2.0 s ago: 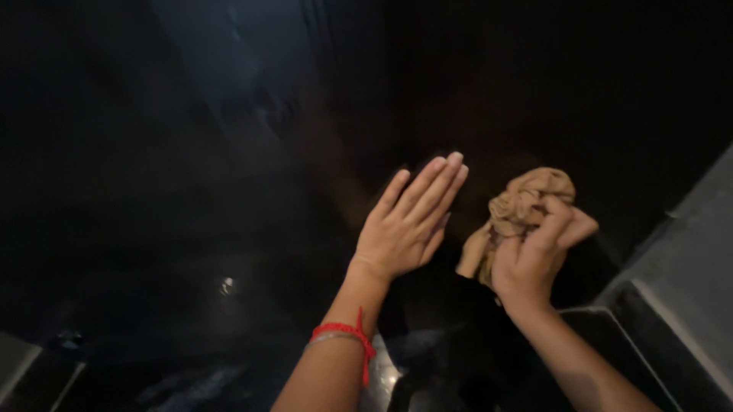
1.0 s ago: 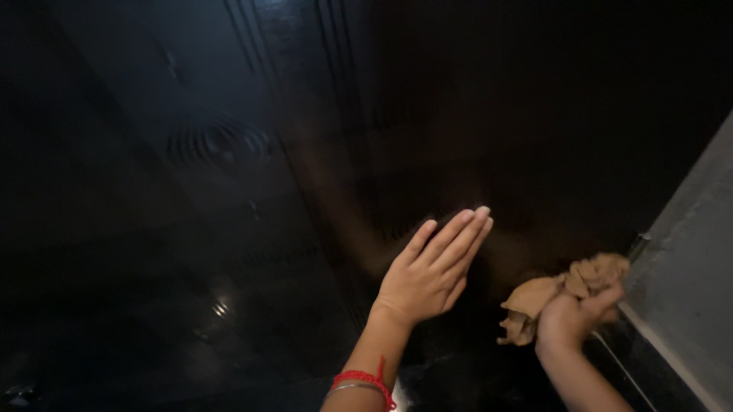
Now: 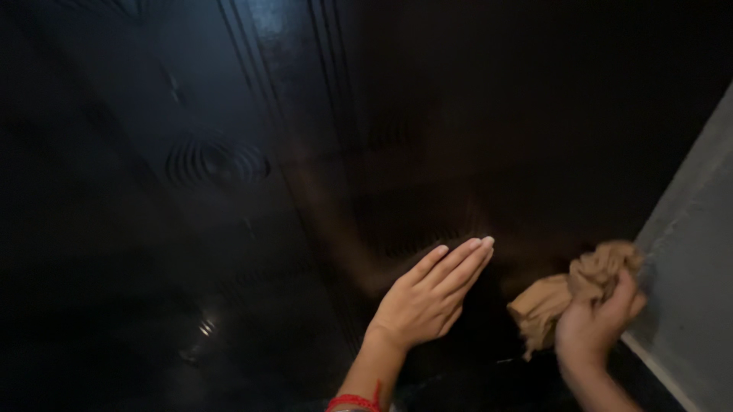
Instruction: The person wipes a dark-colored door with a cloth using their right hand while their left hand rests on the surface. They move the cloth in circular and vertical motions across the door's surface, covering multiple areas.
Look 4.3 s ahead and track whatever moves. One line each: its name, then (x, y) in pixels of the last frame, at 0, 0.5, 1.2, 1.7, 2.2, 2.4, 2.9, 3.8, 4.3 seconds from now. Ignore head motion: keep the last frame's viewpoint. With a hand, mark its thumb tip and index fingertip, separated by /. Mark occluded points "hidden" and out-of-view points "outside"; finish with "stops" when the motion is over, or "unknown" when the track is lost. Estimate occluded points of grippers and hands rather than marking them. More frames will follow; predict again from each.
tan cleaning cloth: (582, 284) (568, 326) (568, 305) (457, 338) (521, 223) (419, 257) (331, 202) (298, 245) (395, 118)
left hand: (462, 294)/(487, 248) (463, 300)/(491, 258) (455, 317)/(477, 281) (419, 323)/(441, 289) (371, 261)/(373, 213) (348, 250)/(342, 201) (242, 236)/(176, 203) (196, 243)/(121, 219) (190, 223)/(99, 207)
right hand: (585, 277)/(616, 265) (567, 314)/(601, 312) (570, 305)/(593, 298) (502, 308)/(531, 297) (499, 249)/(537, 212) (429, 287)/(425, 255) (348, 219)/(316, 193) (322, 261)/(291, 247) (420, 167)/(392, 119)

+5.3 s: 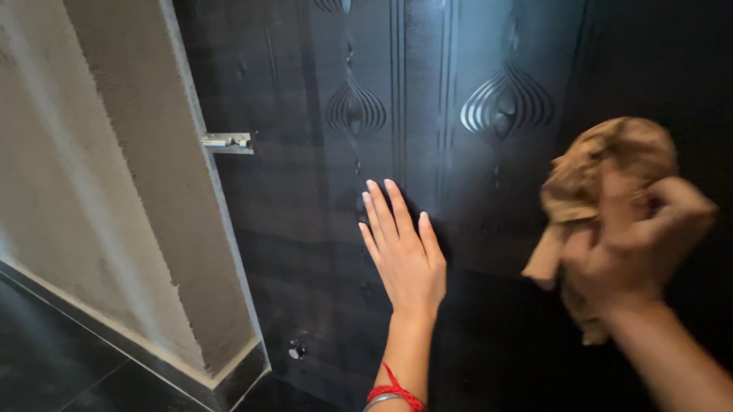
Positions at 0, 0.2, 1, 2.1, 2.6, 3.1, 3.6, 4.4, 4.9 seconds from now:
tan cleaning cloth: (596, 189) (486, 238) (472, 244) (507, 175) (465, 197) (435, 276) (434, 245) (402, 231) (464, 315)
left hand: (424, 214)/(387, 180) (428, 219)/(392, 182) (431, 245)/(415, 203) (436, 256)/(414, 213) (483, 236)/(444, 176) (442, 300)/(428, 247) (446, 268)/(435, 225) (415, 241)/(398, 200) (491, 325)/(486, 284)
right hand: (594, 222)/(606, 184) (497, 262)/(483, 232) (485, 264)/(461, 237) (522, 206)/(507, 181) (469, 232)/(465, 208) (552, 254)/(551, 204) (550, 275)/(542, 230) (561, 289)/(534, 249) (558, 290)/(533, 251)

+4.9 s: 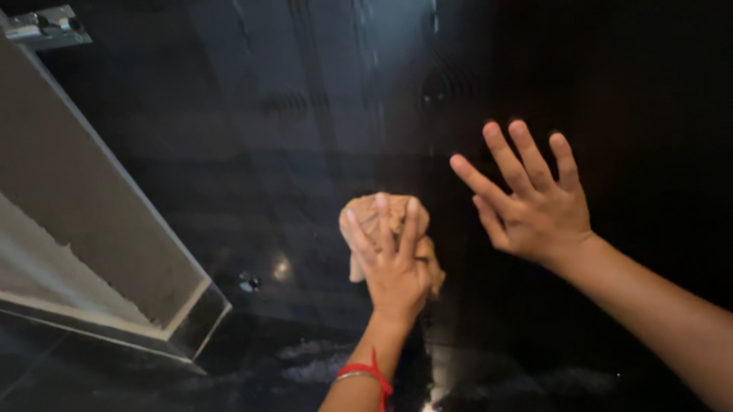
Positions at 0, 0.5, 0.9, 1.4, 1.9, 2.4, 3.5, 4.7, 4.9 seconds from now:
tan cleaning cloth: (389, 235) (283, 191) (399, 252) (295, 242) (381, 243) (303, 255) (355, 263) (334, 212) (307, 220)
left hand: (416, 240)/(409, 201) (310, 199)/(278, 152) (422, 257)/(428, 224) (316, 226)/(282, 200) (412, 251)/(418, 218) (309, 234)/(264, 237) (364, 250)/(327, 240) (339, 203)/(296, 203) (318, 209)/(274, 206)
right hand: (480, 198)/(457, 159) (472, 209)/(453, 168) (464, 212)/(445, 172) (458, 211)/(443, 165) (454, 216)/(444, 168) (448, 217)/(438, 168) (443, 220)/(430, 175) (446, 223)/(432, 182) (449, 226)/(434, 185)

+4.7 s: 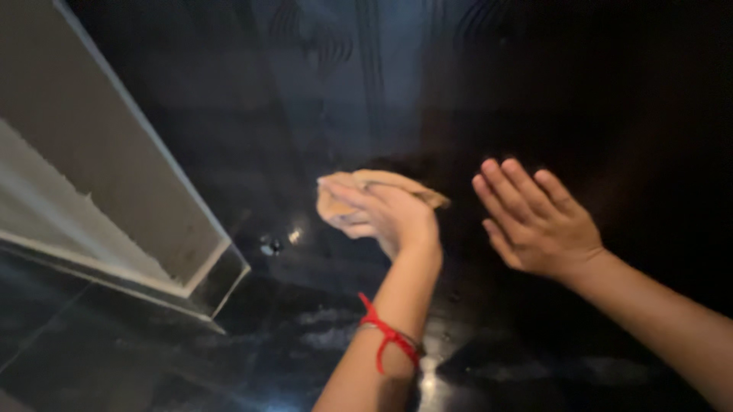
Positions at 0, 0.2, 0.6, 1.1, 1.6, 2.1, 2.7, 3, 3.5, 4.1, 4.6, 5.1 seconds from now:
tan cleaning cloth: (366, 197) (338, 203) (399, 247) (354, 195) (422, 264) (313, 249) (462, 281) (372, 282) (355, 241) (300, 203) (347, 204) (285, 175)
left hand: (373, 188)/(328, 184) (349, 192)/(305, 186) (367, 226)/(328, 230) (352, 177)/(311, 178) (402, 245)/(383, 258) (318, 215)/(311, 224) (401, 233)/(373, 238) (353, 204)/(318, 210) (361, 215)/(320, 233) (302, 179)/(259, 184) (365, 177)/(312, 170) (302, 153)/(253, 134)
right hand: (490, 220)/(480, 174) (493, 223)/(483, 179) (496, 221)/(482, 175) (490, 225)/(475, 179) (483, 227)/(469, 184) (484, 232)/(465, 194) (482, 233)/(461, 199) (481, 235)/(460, 199) (485, 237)/(461, 205) (478, 235)/(456, 205) (489, 244)/(463, 215) (486, 239)/(462, 209)

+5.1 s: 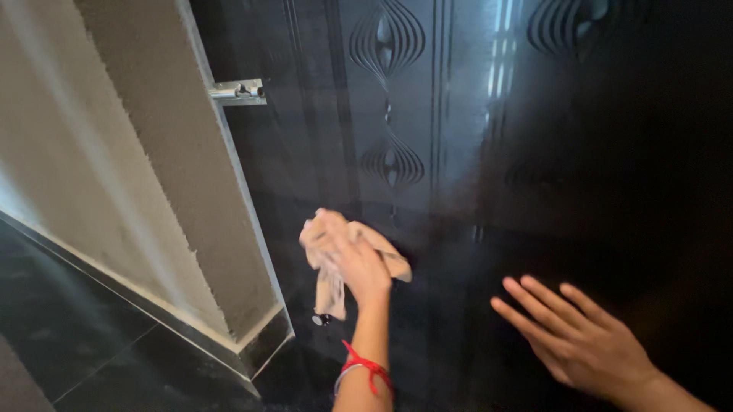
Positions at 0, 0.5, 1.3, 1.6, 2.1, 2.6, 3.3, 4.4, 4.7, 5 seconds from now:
tan cleaning cloth: (341, 252) (393, 241) (514, 124) (523, 96) (478, 108) (394, 188) (407, 186) (359, 292) (320, 158) (298, 162)
left hand: (358, 235)/(321, 216) (427, 224)/(377, 199) (486, 183)/(427, 143) (412, 184)/(369, 162) (386, 183)/(345, 170) (344, 210)/(317, 194) (331, 195)/(302, 179) (301, 239)/(281, 211) (256, 213)/(248, 195) (264, 203)/(263, 188)
right hand: (523, 337)/(497, 302) (485, 259)/(460, 216) (493, 169)/(479, 134) (495, 147)/(482, 119) (466, 153)/(452, 136) (395, 221)/(378, 199) (398, 219)/(382, 198) (369, 314)/(348, 298) (326, 191)/(309, 154) (311, 197)/(289, 161)

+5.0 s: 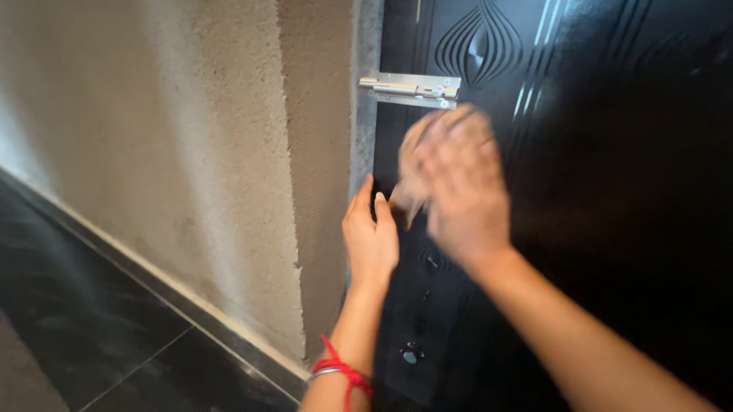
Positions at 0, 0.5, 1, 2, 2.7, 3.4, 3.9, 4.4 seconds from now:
tan cleaning cloth: (433, 151) (427, 255) (380, 258) (456, 320) (445, 337) (460, 346) (468, 326) (442, 335)
left hand: (375, 194)/(369, 177) (381, 217)/(376, 197) (374, 267)/(365, 257) (398, 296)/(390, 283) (409, 302)/(398, 288) (399, 295)/(391, 282) (395, 295)/(389, 285) (393, 292)/(385, 283)
right hand: (437, 193)/(425, 149) (443, 280)/(417, 249) (391, 298)/(375, 269) (484, 343)/(460, 314) (459, 342)/(443, 323) (461, 352)/(452, 333) (478, 325)/(460, 312) (457, 333)/(445, 314)

